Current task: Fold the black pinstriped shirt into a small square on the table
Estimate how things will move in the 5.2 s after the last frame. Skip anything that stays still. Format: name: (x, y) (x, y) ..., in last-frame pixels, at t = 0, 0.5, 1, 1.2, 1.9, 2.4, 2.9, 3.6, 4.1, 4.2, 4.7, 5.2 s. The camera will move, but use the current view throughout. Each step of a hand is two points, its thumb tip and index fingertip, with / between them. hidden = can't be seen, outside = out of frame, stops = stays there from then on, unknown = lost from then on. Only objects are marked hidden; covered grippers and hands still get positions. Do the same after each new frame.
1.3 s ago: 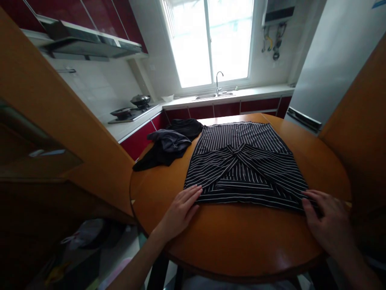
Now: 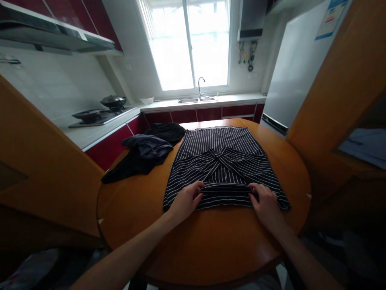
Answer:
black pinstriped shirt: (223, 164) (223, 165) (223, 165) (223, 165) (223, 165) (223, 165) (223, 165) (223, 165) (223, 164) (222, 165) (222, 175) (223, 176)
left hand: (202, 194)/(206, 189) (211, 199)/(215, 186) (222, 225)/(229, 199) (221, 224)/(229, 200) (222, 221)/(224, 194) (198, 224)/(203, 199) (173, 216)/(184, 201) (175, 210)/(191, 203) (176, 207)/(190, 202) (174, 205)/(187, 202) (165, 223)/(179, 218) unknown
right hand: (253, 193)/(248, 188) (248, 194)/(243, 183) (231, 218)/(225, 194) (232, 218)/(226, 195) (233, 213)/(231, 193) (257, 217)/(252, 197) (279, 206)/(272, 190) (284, 203)/(268, 196) (281, 204)/(268, 201) (282, 203)/(269, 201) (298, 219)/(284, 215) (282, 183)/(283, 189)

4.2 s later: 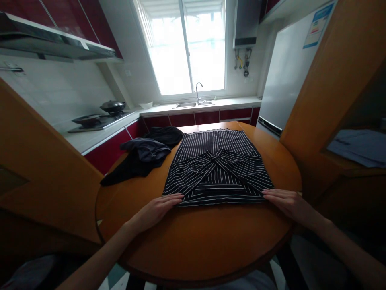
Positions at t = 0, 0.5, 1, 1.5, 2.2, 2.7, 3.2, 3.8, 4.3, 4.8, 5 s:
black pinstriped shirt: (217, 165) (217, 175) (217, 176) (215, 167) (216, 166) (216, 163) (216, 163) (216, 163) (215, 169) (216, 173) (216, 174)
left hand: (171, 205)/(184, 201) (162, 221)/(176, 217) unknown
right hand: (274, 201)/(262, 199) (288, 214)/(275, 212) (272, 180)/(274, 186) (245, 158)/(247, 161) (243, 153)/(242, 154) (217, 166)/(215, 159) (234, 160)/(236, 155) (261, 184)/(253, 177) (278, 193)/(268, 190) (252, 161)/(251, 162) (251, 162)/(251, 164)

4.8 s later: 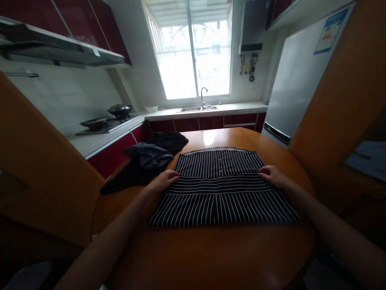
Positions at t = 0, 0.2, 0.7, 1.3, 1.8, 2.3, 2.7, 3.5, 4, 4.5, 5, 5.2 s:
left hand: (180, 178)/(179, 176) (183, 179)/(182, 178) (182, 173)/(180, 174) (222, 190)/(223, 179) unknown
right hand: (259, 174)/(258, 174) (258, 175)/(259, 175) (259, 168)/(259, 171) (222, 186)/(221, 175) (260, 181)/(265, 173) (271, 199)/(272, 189) (293, 201)/(292, 209) (288, 204)/(291, 211) (290, 204)/(289, 205) (262, 198)/(258, 187) (277, 207)/(274, 191) (284, 205)/(279, 188)

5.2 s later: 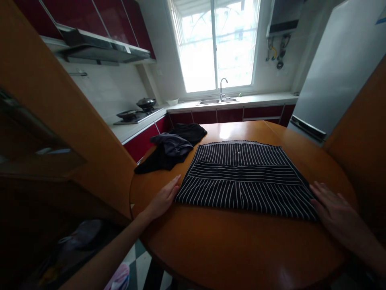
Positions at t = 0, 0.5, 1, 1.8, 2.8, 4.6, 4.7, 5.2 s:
black pinstriped shirt: (242, 176) (242, 176) (241, 174) (241, 179) (239, 176) (239, 176) (238, 176) (237, 188)
left hand: (180, 187)/(182, 176) (180, 203)/(192, 195) (179, 195)/(190, 192) (189, 154)/(189, 156) (237, 176)/(241, 165) (194, 190)/(204, 183) (189, 188)/(203, 183) unknown
right hand: (311, 203)/(306, 185) (308, 217)/(295, 202) (323, 213)/(305, 204) (300, 156)/(298, 158) (241, 169)/(238, 158) (295, 196)/(279, 185) (302, 194)/(283, 187) (323, 199)/(311, 198)

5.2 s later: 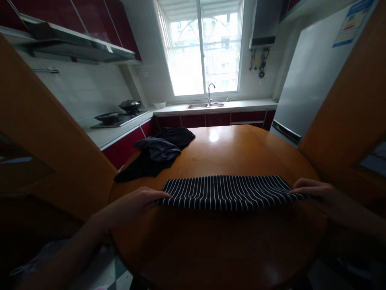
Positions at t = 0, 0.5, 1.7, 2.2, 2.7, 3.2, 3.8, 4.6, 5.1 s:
black pinstriped shirt: (224, 193) (222, 200) (212, 179) stops
right hand: (300, 198)/(290, 198) (272, 156)/(271, 162) (217, 177)/(217, 167) (231, 169)/(233, 163) (232, 169)/(234, 163) (221, 179)/(219, 171) (241, 164)/(244, 158) (225, 173)/(225, 165) (227, 171)/(228, 163)

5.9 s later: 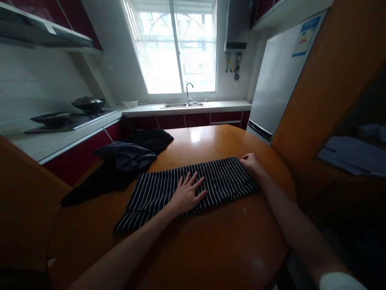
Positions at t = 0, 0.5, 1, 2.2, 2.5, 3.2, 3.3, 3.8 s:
black pinstriped shirt: (190, 188) (194, 189) (192, 189) (170, 198) (171, 196) (180, 192) (180, 193) (176, 190)
right hand: (240, 161)/(240, 161) (239, 166)/(243, 168) (238, 168)/(239, 167) (181, 182)/(178, 174) (205, 164)/(201, 159) (211, 168)/(207, 166) (211, 168)/(207, 167) (204, 170)/(199, 165)

